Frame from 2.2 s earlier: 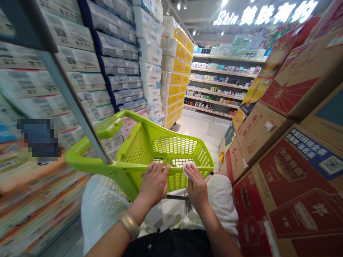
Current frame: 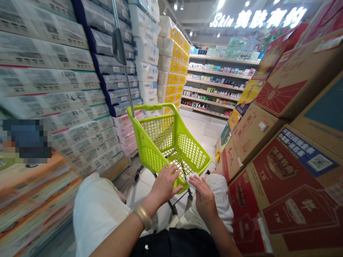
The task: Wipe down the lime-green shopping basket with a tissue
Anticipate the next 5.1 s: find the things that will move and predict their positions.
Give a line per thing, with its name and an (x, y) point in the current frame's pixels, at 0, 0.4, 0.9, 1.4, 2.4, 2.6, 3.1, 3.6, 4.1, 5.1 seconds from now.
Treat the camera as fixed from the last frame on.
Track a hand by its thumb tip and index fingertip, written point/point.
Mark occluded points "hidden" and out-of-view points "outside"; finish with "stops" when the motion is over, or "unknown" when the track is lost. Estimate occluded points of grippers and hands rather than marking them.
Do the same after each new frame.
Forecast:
white tissue: (191, 178) (187, 179) (192, 177) (175, 182) (190, 175) (171, 184) (178, 180) (187, 176) (184, 178) (181, 178)
left hand: (180, 187)/(182, 172) (172, 183)/(174, 173) (174, 184)/(174, 174) (171, 185)/(172, 174) (171, 185)/(171, 178) stops
right hand: (198, 188)/(187, 181) (190, 189)/(181, 181) (192, 187)/(184, 178) (185, 190)/(176, 181) (190, 186)/(182, 176) (182, 191)/(172, 183) (184, 190)/(175, 181) (189, 186)/(181, 177) (187, 188)/(179, 178) (187, 187)/(178, 178)

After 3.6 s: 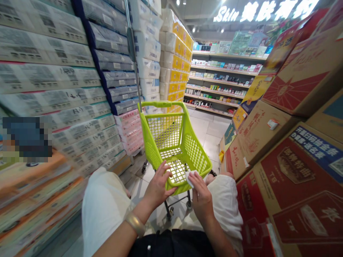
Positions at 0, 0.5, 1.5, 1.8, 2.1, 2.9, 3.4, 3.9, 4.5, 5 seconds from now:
white tissue: (190, 177) (187, 179) (184, 179) (174, 184) (194, 176) (198, 174) (184, 180) (179, 182) (198, 174) (190, 178)
right hand: (192, 188)/(183, 178) (190, 190)/(182, 180) (189, 189)/(181, 179) (186, 192)/(176, 184) (195, 187)/(187, 177) (198, 185)/(191, 175) (191, 189)/(182, 179) (190, 191)/(180, 181) (199, 185)/(191, 174) (195, 188)/(187, 178)

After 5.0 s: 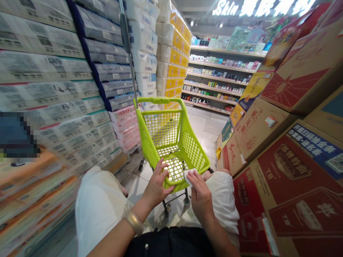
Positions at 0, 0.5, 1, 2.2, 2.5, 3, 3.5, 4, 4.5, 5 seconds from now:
white tissue: (189, 176) (201, 176) (203, 173) (180, 173) (168, 186) (171, 184) (178, 177) (178, 180) (165, 188) (167, 185)
left hand: (172, 184)/(170, 180) (176, 188)/(175, 184) (168, 182)/(167, 178) (164, 183)/(163, 182) (164, 185)/(164, 185) (166, 186)/(164, 187) (166, 187)/(165, 187) (165, 188)/(161, 191) (161, 181)/(158, 190) (157, 176)/(153, 186)
right hand: (194, 186)/(185, 176) (205, 184)/(197, 175) (206, 182)/(199, 173) (181, 185)/(172, 178) (173, 193)/(161, 186) (179, 188)/(169, 180) (182, 185)/(173, 177) (181, 188)/(172, 180) (175, 195)/(164, 190) (174, 190)/(163, 186)

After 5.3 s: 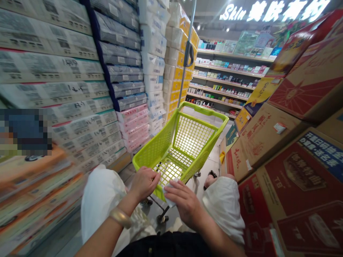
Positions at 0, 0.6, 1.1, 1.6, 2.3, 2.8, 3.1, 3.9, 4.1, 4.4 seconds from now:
white tissue: (168, 193) (181, 175) (169, 192) (181, 176) (173, 186) (183, 170) (174, 183) (176, 179) (172, 184) (182, 172)
left hand: (161, 173)/(155, 185) (161, 175)/(154, 185) (162, 172)/(165, 171) (177, 198)/(171, 193) (174, 192)/(167, 194) (172, 192)/(165, 195) stops
right hand: (178, 194)/(167, 189) (184, 184)/(174, 178) (180, 190)/(168, 187) (188, 181)/(177, 175) (183, 186)/(172, 181) (187, 179)/(177, 173) (183, 185)/(171, 181) (183, 184)/(172, 179) (180, 186)/(169, 181) (185, 181)/(174, 174)

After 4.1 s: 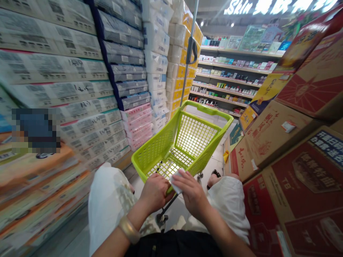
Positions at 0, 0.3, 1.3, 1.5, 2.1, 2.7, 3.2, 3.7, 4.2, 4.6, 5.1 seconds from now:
white tissue: (175, 182) (185, 170) (176, 180) (189, 167) (189, 166) (184, 168) (172, 177) (179, 173) (192, 165) (191, 166) (187, 168)
left hand: (175, 191)/(167, 193) (174, 190)/(167, 194) (164, 195)/(159, 193) (167, 187)/(167, 177) (171, 182)/(171, 181) (171, 183)/(170, 182) (170, 184)/(170, 182) stops
right hand: (184, 184)/(173, 180) (189, 180)/(178, 173) (186, 183)/(173, 177) (192, 176)/(182, 167) (192, 174)/(182, 165) (189, 177)/(179, 168) (184, 181)/(173, 173) (188, 180)/(176, 172) (193, 176)/(184, 166) (192, 176)/(182, 167) (190, 177)/(180, 168)

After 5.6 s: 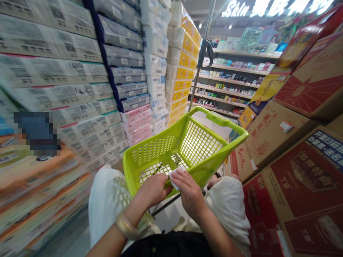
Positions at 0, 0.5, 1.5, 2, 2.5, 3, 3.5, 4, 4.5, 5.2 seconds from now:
white tissue: (175, 177) (181, 173) (207, 159) (191, 166) (183, 171) (191, 170) (203, 164) (209, 162) (201, 163) (202, 163)
left hand: (171, 187)/(171, 185) (171, 186)/(171, 184) (171, 182)/(169, 167) (181, 177)/(177, 176) (180, 179)/(175, 177) stops
right hand: (186, 181)/(174, 175) (189, 179)/(177, 173) (205, 169)/(196, 160) (200, 173)/(190, 165) (193, 177)/(182, 170) (198, 177)/(188, 170) (205, 174)/(195, 164) (209, 171)/(200, 162) (205, 173)/(196, 163) (207, 172)/(197, 162)

